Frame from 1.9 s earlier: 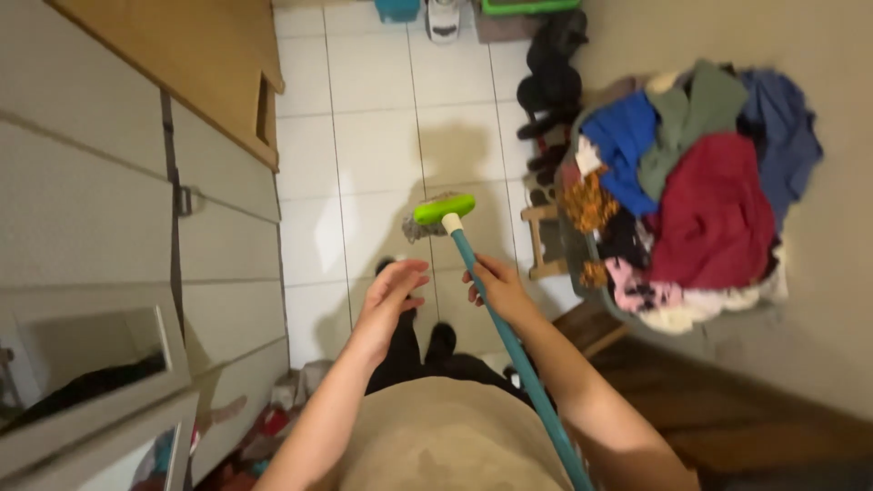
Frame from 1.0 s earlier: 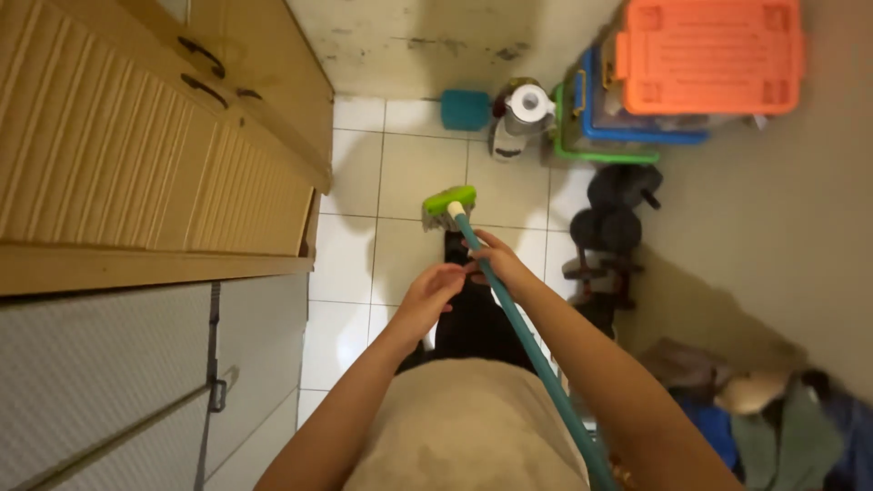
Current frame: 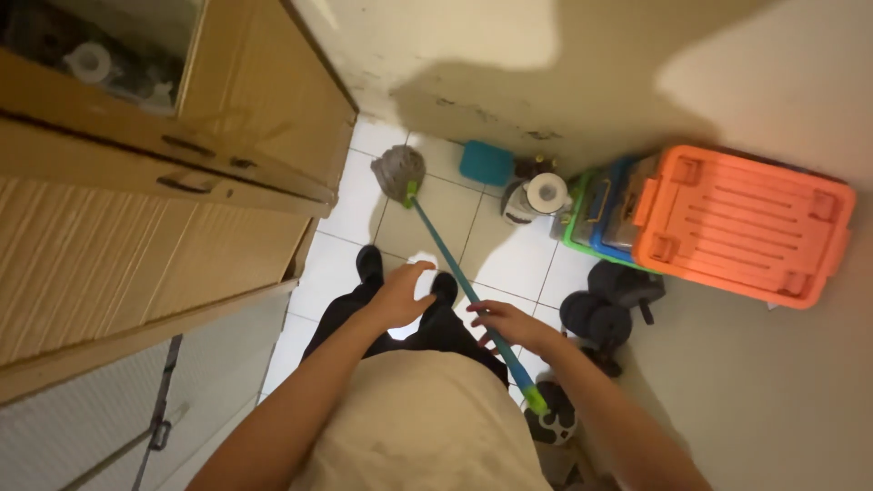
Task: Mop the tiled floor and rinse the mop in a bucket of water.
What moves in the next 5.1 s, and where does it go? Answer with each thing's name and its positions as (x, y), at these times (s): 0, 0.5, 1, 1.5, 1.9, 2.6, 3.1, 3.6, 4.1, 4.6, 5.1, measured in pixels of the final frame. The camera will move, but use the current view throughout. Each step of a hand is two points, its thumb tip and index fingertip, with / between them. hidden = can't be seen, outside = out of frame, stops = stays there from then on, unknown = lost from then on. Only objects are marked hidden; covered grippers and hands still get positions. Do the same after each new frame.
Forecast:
string mop with teal handle: (453, 266) (465, 253) (499, 279) (414, 204) (466, 234) (419, 208) (454, 222) (410, 205) (466, 248) (409, 229) (528, 276)
left hand: (436, 298)/(431, 265) (507, 298)/(489, 292) (525, 351)/(508, 340) (426, 268)/(427, 247) (490, 299)/(461, 292) (454, 260)/(443, 262) (492, 280)/(468, 283) (449, 256)/(439, 256) (509, 312)/(488, 309) (461, 275)/(444, 277) (560, 336)/(532, 329)
right hand: (481, 322)/(472, 303) (492, 337)/(502, 339) (546, 381)/(551, 394) (446, 294)/(445, 296) (478, 339)/(482, 340) (448, 302)/(451, 303) (489, 325)/(491, 322) (448, 299)/(449, 300) (506, 362)/(514, 360) (472, 311)/(467, 315) (548, 384)/(563, 401)

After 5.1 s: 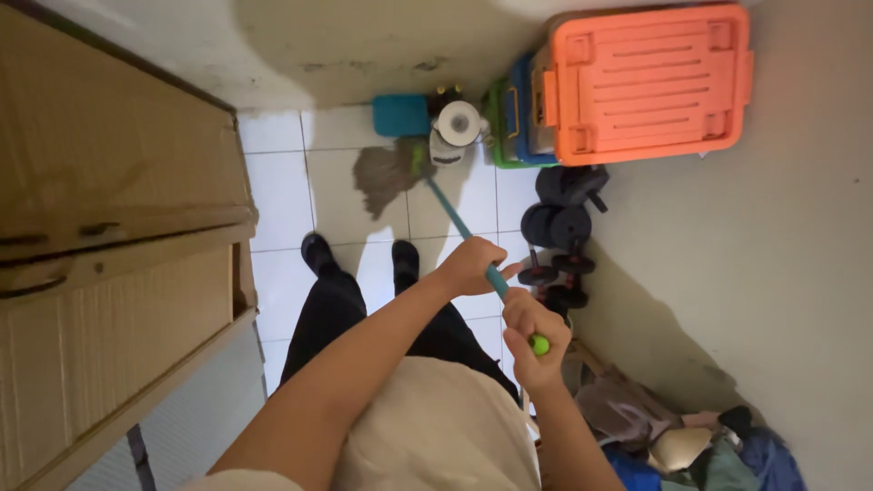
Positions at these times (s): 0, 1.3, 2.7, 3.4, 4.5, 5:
string mop with teal handle: (458, 224) (470, 275) (411, 324) (296, 266) (613, 310) (456, 267)
left hand: (515, 268)/(487, 272) (524, 317)/(507, 318) (460, 382)/(426, 368) (374, 283)/(360, 273) (616, 352)/(611, 346) (466, 301)/(458, 271)
right hand: (508, 331)/(530, 341) (512, 379)/(523, 383) (401, 447)/(415, 467) (378, 320)/(374, 338) (685, 417)/(698, 415) (525, 330)/(529, 338)

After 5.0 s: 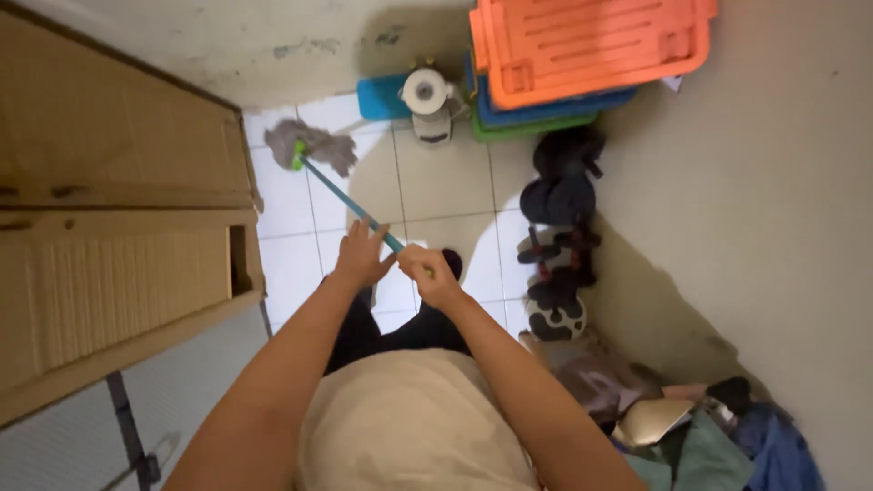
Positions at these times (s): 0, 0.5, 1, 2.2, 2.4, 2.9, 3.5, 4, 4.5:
string mop with teal handle: (359, 211) (428, 223) (295, 166) (344, 192) (280, 194) (372, 208) (504, 218) (331, 210) (456, 224)
left hand: (394, 257)/(386, 226) (479, 283)/(459, 277) (371, 214)/(354, 223) (411, 233)/(389, 248) (354, 231)/(335, 242) (439, 244)/(420, 249) (527, 273)/(506, 274) (388, 243)/(379, 244) (519, 269)/(500, 273)
right hand: (410, 266)/(417, 275) (481, 316)/(484, 325) (340, 236)/(340, 240) (375, 277)/(383, 277) (334, 257)/(329, 262) (398, 282)/(409, 293) (502, 327)/(513, 333) (394, 265)/(395, 274) (504, 306)/(510, 318)

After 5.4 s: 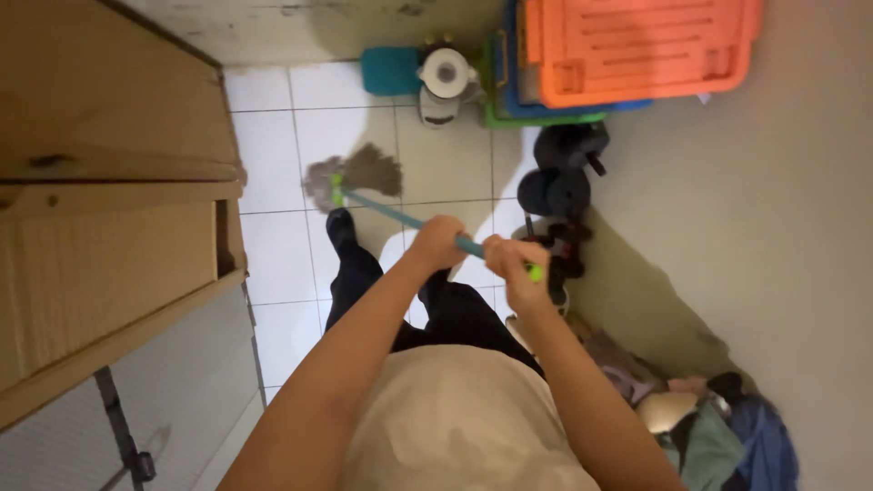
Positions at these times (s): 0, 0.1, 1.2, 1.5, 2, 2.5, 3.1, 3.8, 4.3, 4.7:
string mop with teal handle: (402, 218) (375, 219) (498, 224) (377, 211) (381, 211) (564, 213) (326, 186) (314, 171) (338, 173) (247, 124)
left hand: (470, 241)/(457, 244) (447, 239)/(430, 242) (547, 273)/(524, 277) (442, 250)/(437, 252) (455, 236)/(443, 245) (595, 261)/(558, 262) (407, 221)/(389, 227) (405, 216)/(378, 220) (391, 254)/(380, 248) (330, 179)/(323, 166)
right hand: (511, 245)/(512, 271) (475, 242)/(475, 265) (552, 315)/(547, 328) (457, 267)/(462, 289) (463, 279)/(466, 290) (569, 295)/(572, 318) (383, 242)/(402, 258) (346, 249)/(352, 270) (333, 283)/(357, 304) (280, 203)/(291, 220)

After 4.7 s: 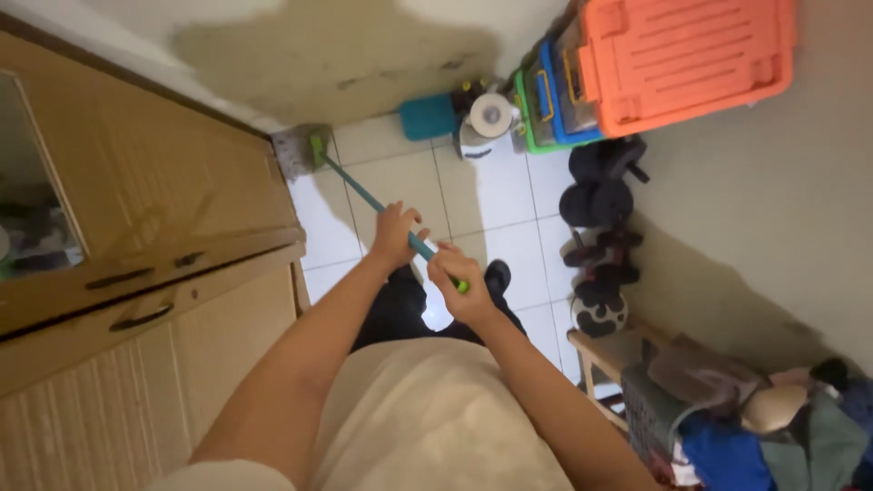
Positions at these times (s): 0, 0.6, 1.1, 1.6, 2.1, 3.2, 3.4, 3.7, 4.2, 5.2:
string mop with teal handle: (371, 200) (618, 251) (648, 260) (473, 265) (590, 259) (471, 244) (441, 246) (564, 231) (700, 221) (517, 252)
left hand: (428, 232)/(420, 222) (633, 291)/(608, 295) (670, 296)/(643, 299) (513, 283)/(502, 271) (630, 285)/(633, 276) (512, 270)/(502, 268) (493, 264)/(473, 273) (605, 252)/(587, 261) (703, 277)/(691, 270) (566, 259)/(557, 250)
right hand: (434, 269)/(445, 282) (657, 332)/(677, 354) (767, 349)/(775, 353) (577, 292)/(583, 301) (700, 297)/(687, 299) (578, 285)/(575, 293) (538, 284)/(544, 291) (670, 286)/(655, 290) (754, 316)/(768, 317) (626, 277)/(625, 297)

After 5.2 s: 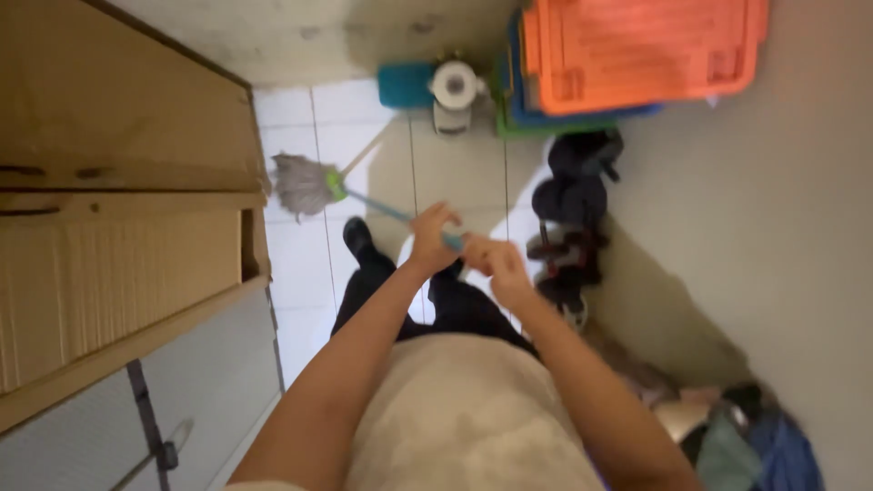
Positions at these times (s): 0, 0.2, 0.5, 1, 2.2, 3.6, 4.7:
string mop with teal handle: (394, 214) (474, 218) (552, 224) (392, 201) (406, 190) (543, 202) (473, 210)
left hand: (462, 235)/(453, 223) (544, 261)/(526, 259) (591, 280)/(557, 276) (457, 260)/(437, 259) (457, 256)/(434, 255) (566, 271)/(541, 266) (543, 250)/(540, 244)
right hand: (484, 251)/(482, 273) (546, 293)/(552, 315) (555, 313)/(566, 324) (451, 308)/(452, 307) (435, 299)/(442, 304) (541, 305)/(550, 312) (567, 302)/(573, 312)

